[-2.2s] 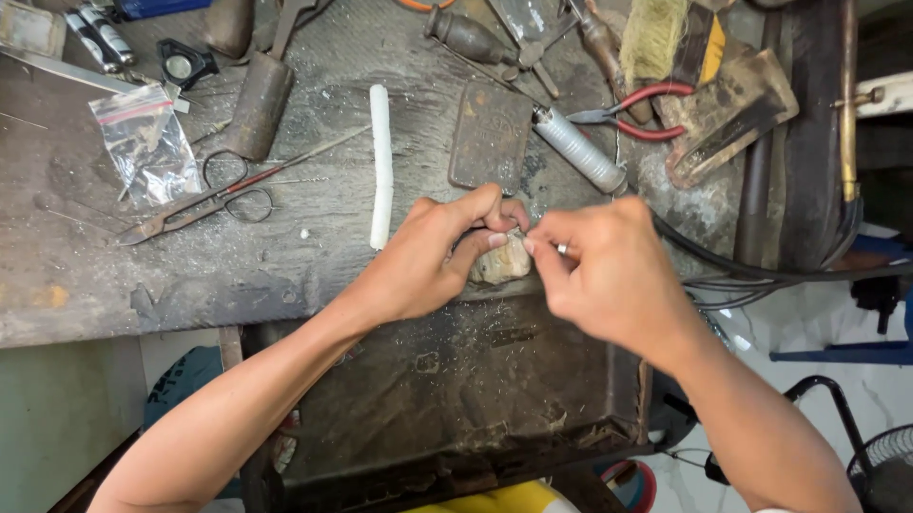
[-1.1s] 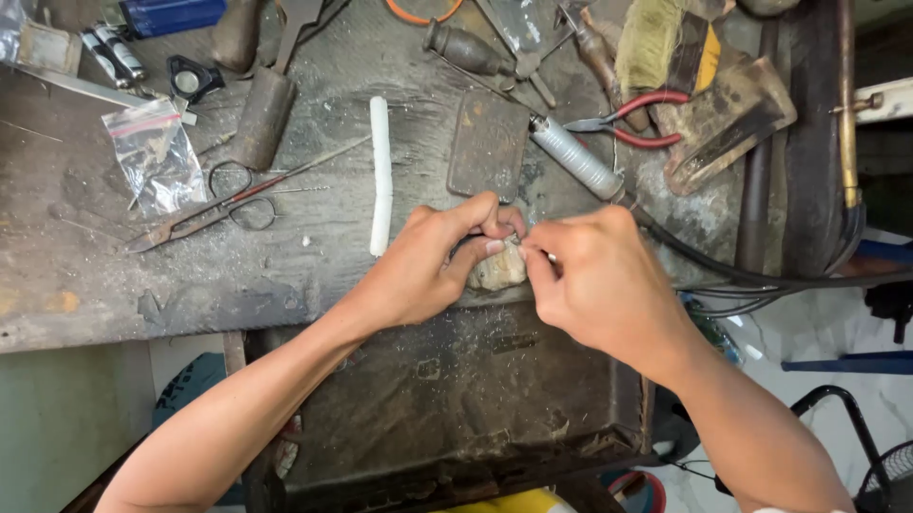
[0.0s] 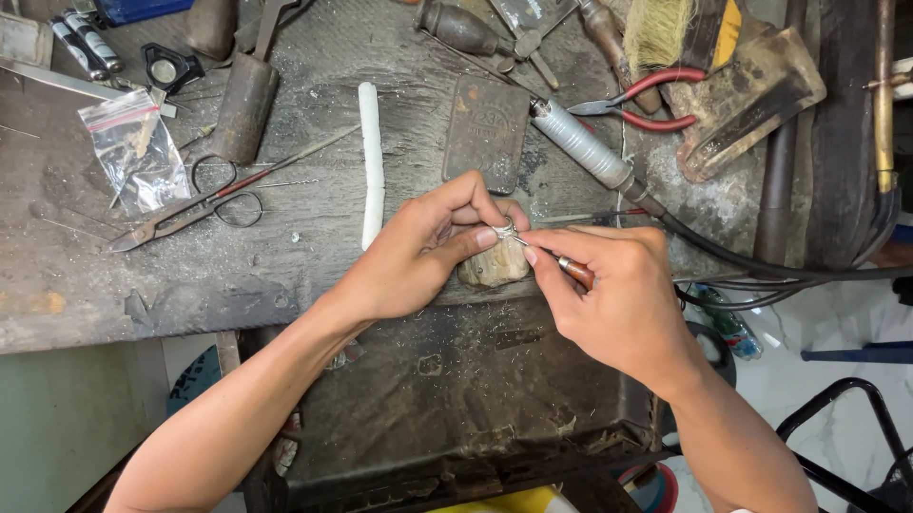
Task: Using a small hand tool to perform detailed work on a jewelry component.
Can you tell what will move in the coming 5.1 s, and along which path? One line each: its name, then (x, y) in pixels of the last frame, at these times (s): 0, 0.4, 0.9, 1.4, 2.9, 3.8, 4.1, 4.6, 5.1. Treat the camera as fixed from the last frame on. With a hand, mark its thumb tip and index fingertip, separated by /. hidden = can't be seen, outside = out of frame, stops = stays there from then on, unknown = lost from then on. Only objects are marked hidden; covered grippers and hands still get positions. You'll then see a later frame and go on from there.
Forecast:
silver ring: (505, 232) (502, 230) (499, 222) stops
graver with short orange wooden handle: (573, 269) (588, 264) (583, 105) (604, 123) stops
thin metal needle tool: (582, 217) (582, 217) (582, 217) (567, 214) hidden (539, 233) (566, 235) (594, 220) (604, 215)
left hand: (497, 230)/(490, 235) (496, 231)/(492, 230) (494, 234)/(483, 209) (493, 237)/(480, 209) (495, 234)/(489, 192) (498, 239)/(507, 208) stops
right hand: (530, 248)/(519, 237) (542, 247)/(531, 229) (590, 105)/(569, 83) (587, 229)/(569, 219) (551, 193)/(514, 168) (553, 242)/(532, 204) (540, 226)/(533, 203) (557, 207)/(554, 200) (574, 205)/(567, 193)

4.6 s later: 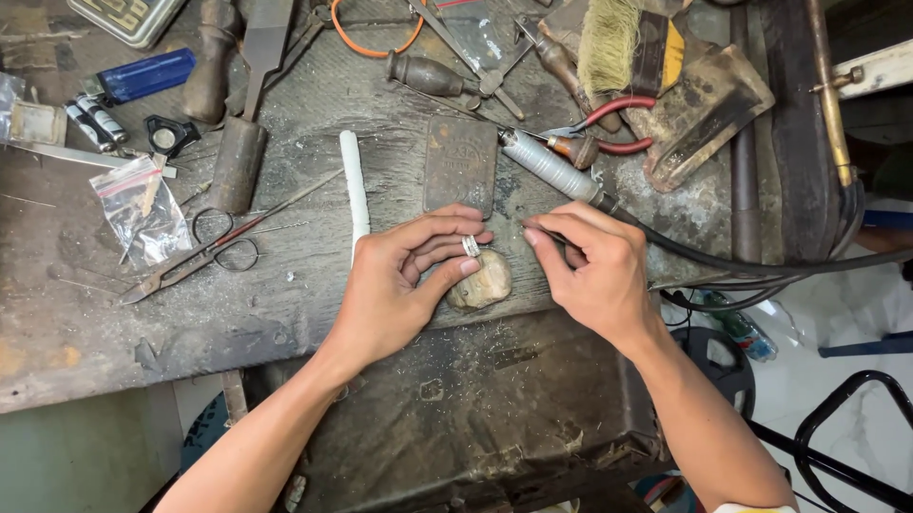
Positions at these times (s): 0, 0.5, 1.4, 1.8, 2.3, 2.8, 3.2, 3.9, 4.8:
silver ring: (471, 245) (470, 245) (472, 247) (471, 245) (508, 252) (511, 260) stops
thin metal needle tool: (558, 239) (567, 235) (549, 252) (546, 249) (546, 249) (564, 258) (552, 275) (531, 270) (524, 267)
left hand: (477, 267)/(481, 236) (477, 266)/(481, 237) (477, 267)/(481, 236) (477, 266)/(481, 234) (518, 267)/(518, 239) (515, 274)/(520, 256) stops
right hand: (530, 229)/(527, 222) (546, 225)/(540, 215) (556, 259)/(542, 238) (556, 257)/(543, 238) (559, 259)/(539, 241) (572, 259)/(558, 244) (565, 282)/(549, 265) (550, 275)/(530, 262) (549, 274)/(528, 261)

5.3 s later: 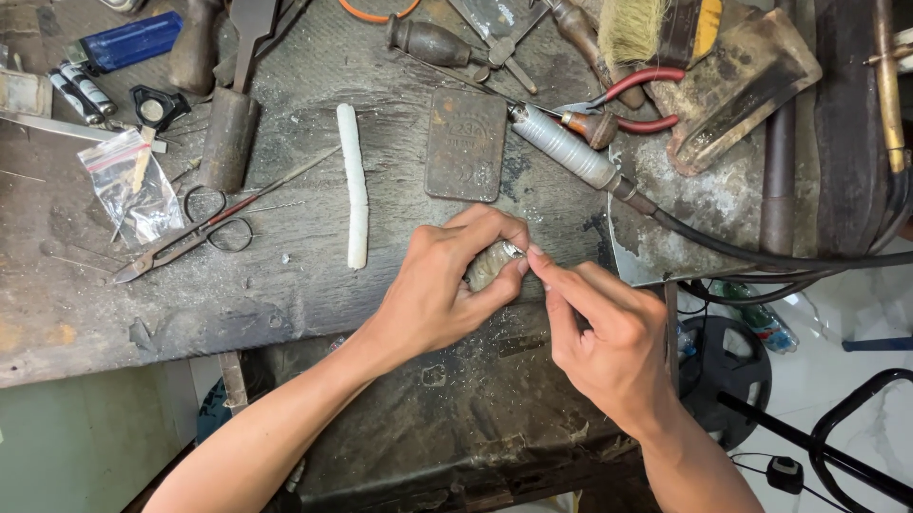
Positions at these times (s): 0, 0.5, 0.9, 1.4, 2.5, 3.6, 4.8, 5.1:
right hand: (552, 277)/(534, 254) (547, 280)/(531, 251) (559, 226)/(529, 198) (540, 202)/(502, 171) (573, 238)/(556, 219) (555, 269)/(534, 249) (549, 283)/(528, 256) (551, 272)/(533, 247)

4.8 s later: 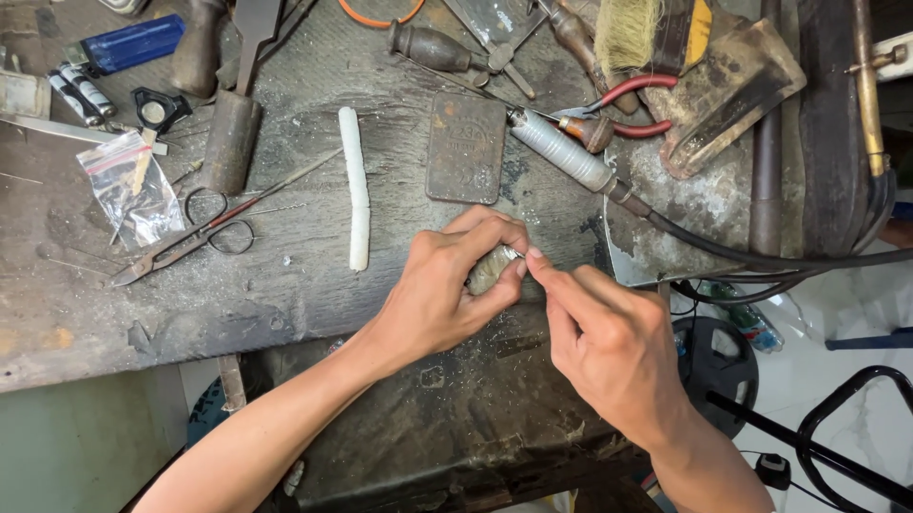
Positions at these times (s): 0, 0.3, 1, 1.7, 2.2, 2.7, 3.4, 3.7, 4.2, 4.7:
thin metal needle tool: (525, 258) (527, 255) (536, 236) (544, 220) (542, 221) (553, 259) (528, 255) stops
right hand: (549, 283)/(529, 257) (551, 273)/(533, 248) (516, 196)/(490, 175) (567, 236)/(546, 209) (560, 231)/(541, 211) (572, 266)/(546, 251) (554, 267)/(533, 247) stops

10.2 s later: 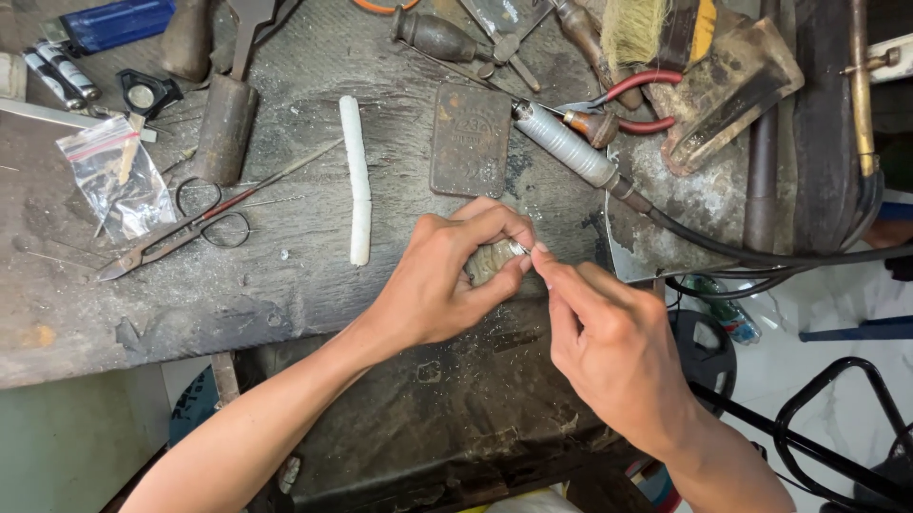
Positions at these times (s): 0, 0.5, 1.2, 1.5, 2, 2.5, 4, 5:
silver ring: (516, 248) (517, 248) (516, 246) (516, 246) (517, 248) (516, 250) (503, 231) (495, 218)
thin metal needle tool: (531, 252) (530, 253) (529, 250) (528, 251) (528, 252) (526, 254) (568, 224) (568, 224)
left hand: (522, 260)/(527, 251) (523, 261)/(527, 249) (522, 261)/(526, 247) (523, 258)/(527, 249) (520, 259)/(526, 251) (518, 262)/(529, 247) (497, 237)/(508, 228) (495, 232)/(501, 207)
right hand: (550, 280)/(532, 247) (553, 275)/(535, 250) (550, 270)/(535, 252) (549, 273)/(535, 249) (554, 277)/(532, 255) (547, 284)/(530, 264) (561, 125)/(552, 92) (584, 121)/(579, 80)

